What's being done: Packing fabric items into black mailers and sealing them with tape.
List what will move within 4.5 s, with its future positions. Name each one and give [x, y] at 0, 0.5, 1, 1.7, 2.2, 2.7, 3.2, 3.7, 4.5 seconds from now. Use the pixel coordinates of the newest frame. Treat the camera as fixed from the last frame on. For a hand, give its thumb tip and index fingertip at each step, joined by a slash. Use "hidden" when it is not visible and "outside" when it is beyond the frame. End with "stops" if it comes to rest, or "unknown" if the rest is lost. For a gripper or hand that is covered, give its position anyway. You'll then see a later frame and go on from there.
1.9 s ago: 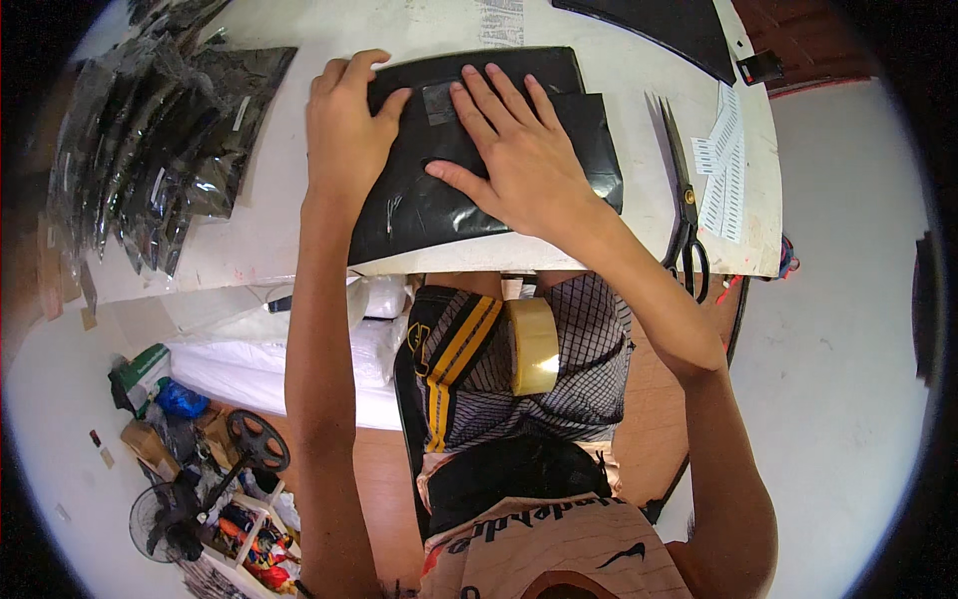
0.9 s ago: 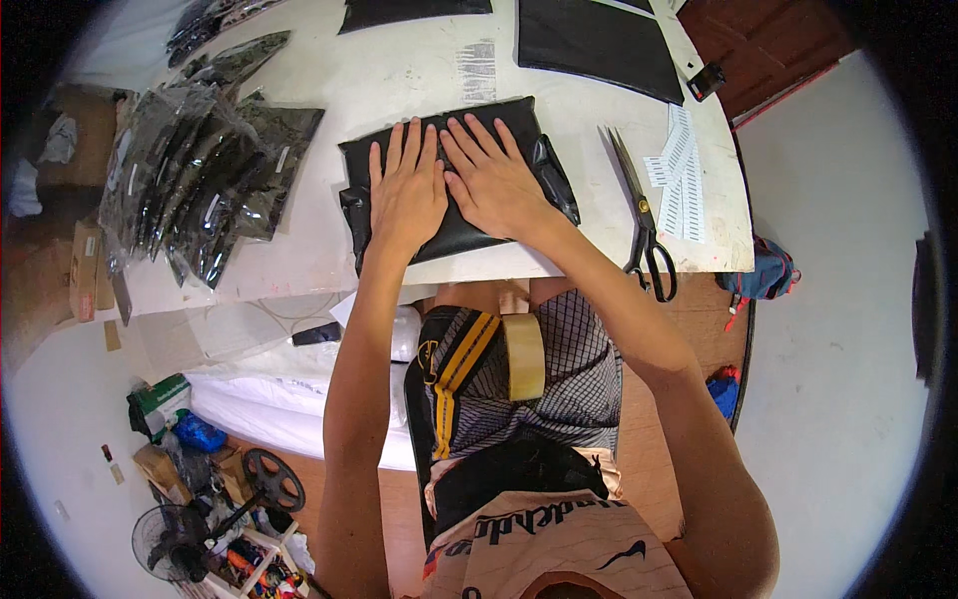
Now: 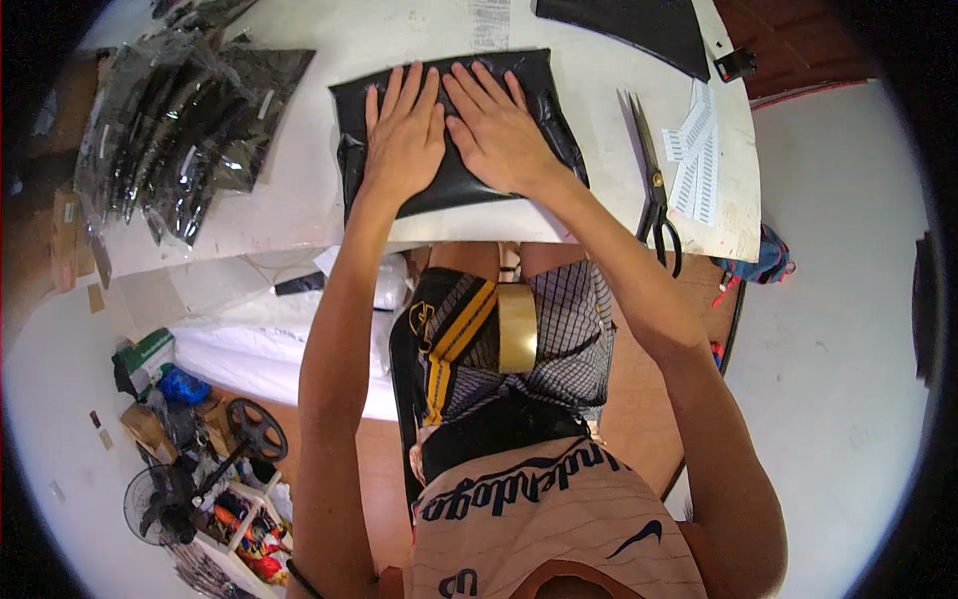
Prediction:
folded black mailer package with tape: [452, 132] [454, 132] [451, 134] [450, 139] [467, 134] [461, 121] outside [465, 88] outside
left hand: [436, 109]/[430, 74] [437, 106]/[430, 70] [361, 75]/[350, 50] [430, 121]/[422, 77] [401, 106]/[384, 70] [369, 129]/[354, 141] outside [309, 196]/[294, 192] outside
right hand: [454, 123]/[453, 79] [456, 117]/[457, 73] [498, 69]/[492, 42] [445, 128]/[442, 75] [514, 71]/[505, 51] [532, 99]/[544, 100] outside [500, 217]/[509, 203] outside

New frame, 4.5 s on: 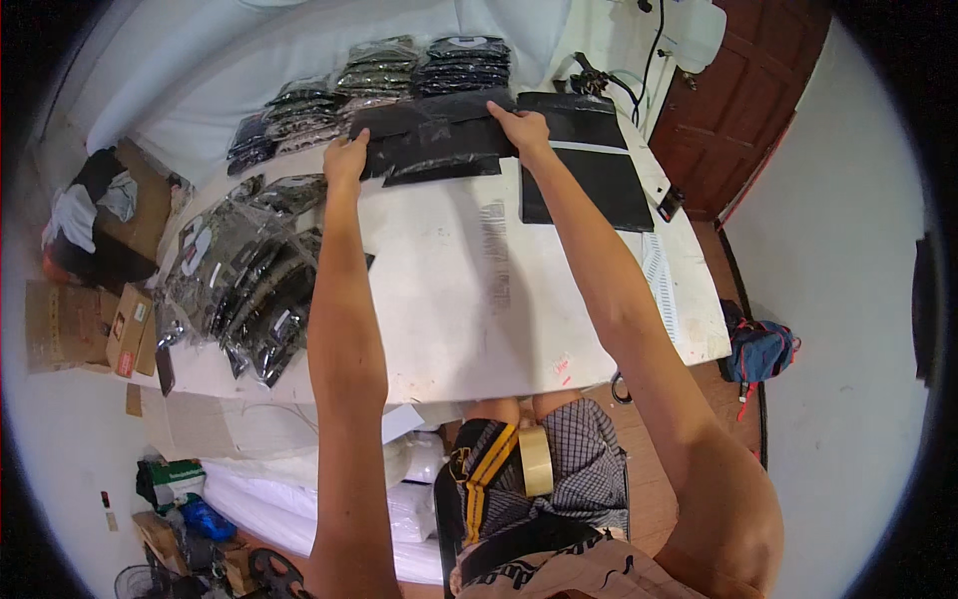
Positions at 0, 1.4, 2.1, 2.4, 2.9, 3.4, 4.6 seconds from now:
black plastic mailer bag: [590, 187] [590, 187] [590, 187] [575, 186] [572, 181] [581, 183] [451, 263]
left hand: [364, 137]/[352, 147] [436, 178]/[433, 152] [444, 207]/[433, 182] [450, 235]/[442, 214] [451, 234]/[442, 217] [452, 232]/[443, 216] [357, 236]/[349, 225]
right hand: [486, 110]/[508, 122] [452, 256]/[461, 232] [475, 250]/[471, 234] [555, 221]/[550, 207] [558, 208]/[559, 200] [553, 213]/[553, 212] [503, 276]/[515, 247]

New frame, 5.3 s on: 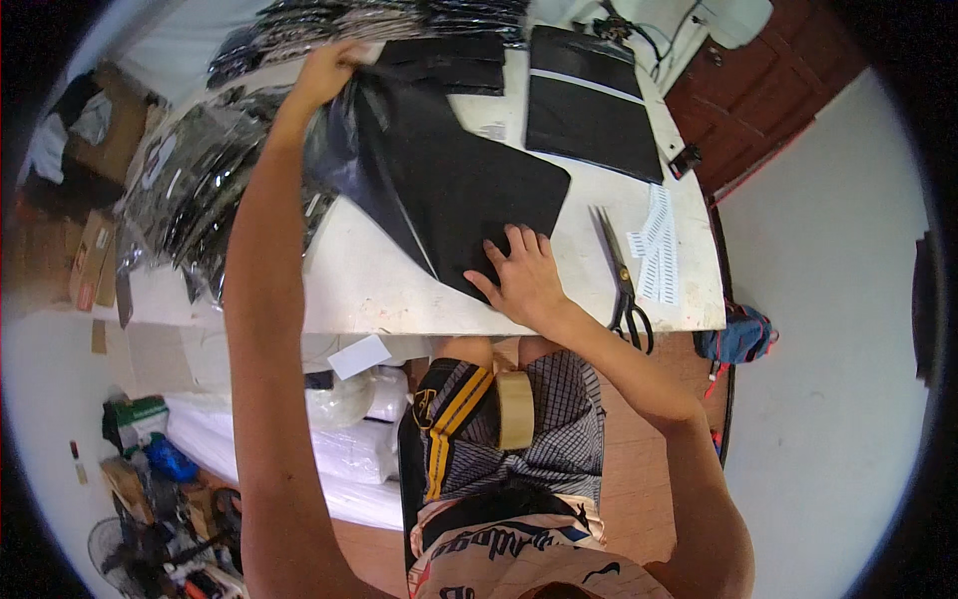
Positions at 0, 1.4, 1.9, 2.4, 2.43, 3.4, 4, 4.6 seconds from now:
black plastic mailer bag: [442, 180] [454, 150] [453, 183] [444, 180] [443, 180] [439, 194] [431, 185] [417, 188]
camouflage shirt in clear plastic bag: hidden [418, 280] [435, 363] [450, 403] [451, 403] [434, 368] [436, 370] [429, 382]
left hand: [350, 71]/[361, 44] [337, 312]/[312, 287] [384, 389]/[395, 372] [403, 424]/[411, 405] [404, 423]/[413, 404] [394, 381]/[405, 364] [403, 387]/[413, 371] [398, 391]/[406, 376]
right hand: [472, 276]/[492, 245] [470, 239]/[455, 235] [497, 260]/[488, 242] [475, 245]/[472, 237] [473, 245]/[469, 237] [447, 284]/[443, 266] [454, 264]/[451, 253] [455, 245]/[438, 227]

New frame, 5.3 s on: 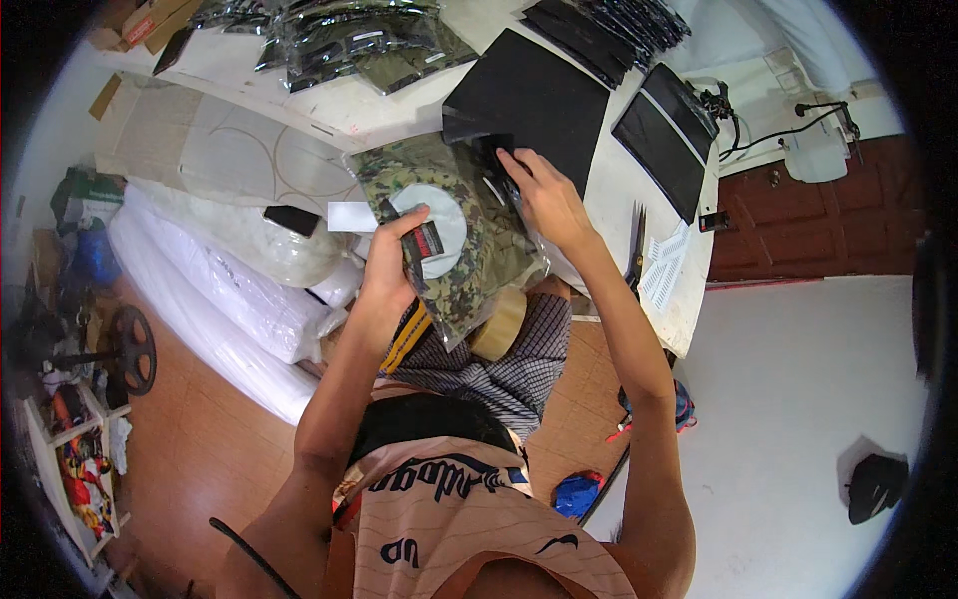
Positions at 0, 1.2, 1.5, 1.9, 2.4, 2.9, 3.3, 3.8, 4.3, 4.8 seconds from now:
black plastic mailer bag: [534, 108] [541, 123] [543, 124] [543, 132] [545, 137] [544, 145] [550, 149] [537, 128] [546, 135] [543, 151]
camouflage shirt in clear plastic bag: [449, 228] [461, 204] [470, 203] [454, 200] [454, 207] [424, 188] [432, 184] [463, 197] [461, 192] hidden
left hand: [425, 209]/[437, 202] [433, 200]/[445, 187] [448, 201]/[459, 187] [452, 206]/[462, 193] [458, 211]/[474, 199] [459, 207]/[476, 187] [472, 216]/[492, 203] [456, 183]/[477, 172] [455, 167]/[472, 155] [460, 175]/[485, 164]
right hand: [527, 191]/[505, 151] [553, 221]/[540, 190] [531, 218]/[522, 179] [505, 189]/[508, 155] [494, 183]/[504, 135] [462, 181]/[458, 129] [459, 166]/[458, 120] [530, 203]/[542, 169] [523, 226]/[533, 190] [503, 230]/[513, 193]

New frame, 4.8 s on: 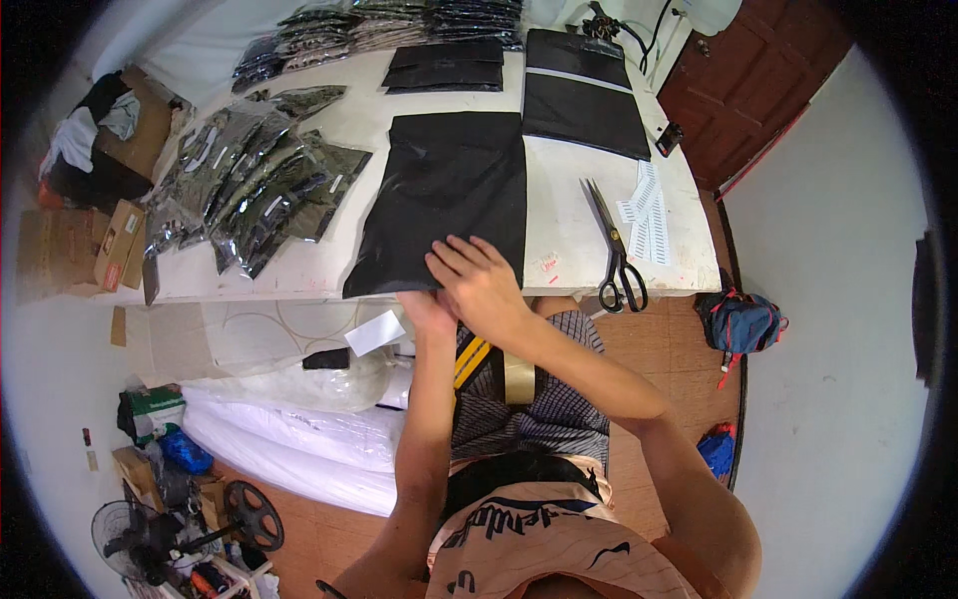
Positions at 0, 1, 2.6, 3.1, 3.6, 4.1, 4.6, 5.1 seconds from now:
black plastic mailer bag: [446, 198] [444, 220] [444, 229] [453, 214] [456, 224] [471, 233] [467, 220] [470, 231]
left hand: [401, 261]/[417, 237] [458, 277]/[461, 258] [347, 256]/[378, 233] [364, 238]/[398, 211] [349, 138]/[355, 120] [382, 156]/[389, 151] [383, 134]/[387, 128] [369, 173]/[385, 164]
right hand: [450, 290]/[436, 255] [445, 329]/[423, 295] [533, 233]/[496, 213] [546, 204]/[513, 190] [538, 125]/[529, 117] [511, 141]/[506, 131] [512, 121]/[510, 114] [505, 133]/[514, 136]

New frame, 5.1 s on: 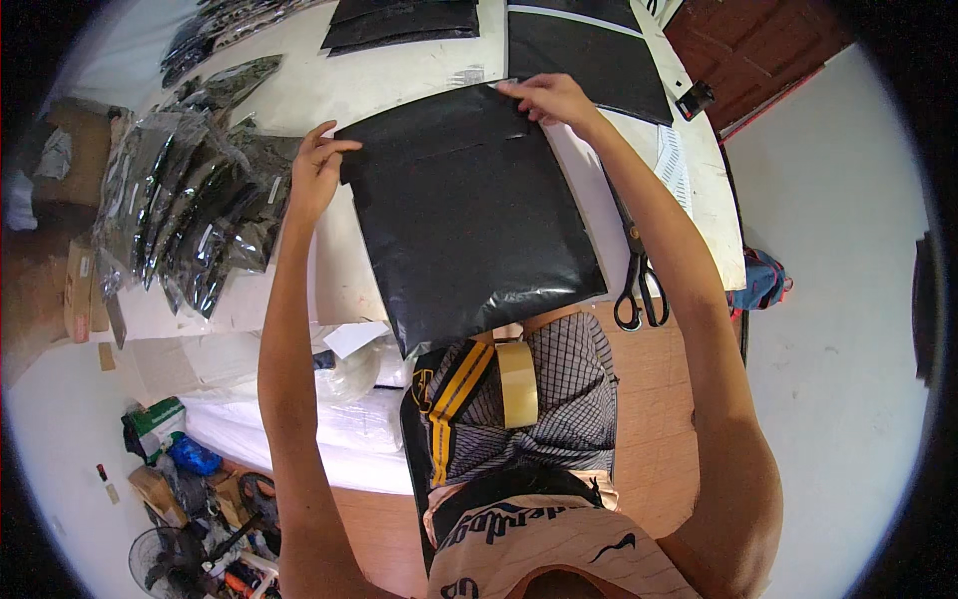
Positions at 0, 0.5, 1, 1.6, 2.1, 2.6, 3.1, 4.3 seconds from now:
left hand: [336, 152]/[354, 140] [357, 158]/[353, 154] [362, 165]/[358, 159] [441, 172]/[423, 145] [444, 173]/[420, 143] [459, 192]/[450, 160] [441, 192]/[413, 164] [360, 173]/[352, 164]
right hand: [507, 89]/[518, 90] [527, 123]/[536, 114] [512, 106]/[521, 76] [451, 166]/[460, 128] [461, 163]/[468, 128] [481, 206]/[495, 151] [511, 174]/[530, 135] [533, 128]/[543, 115]

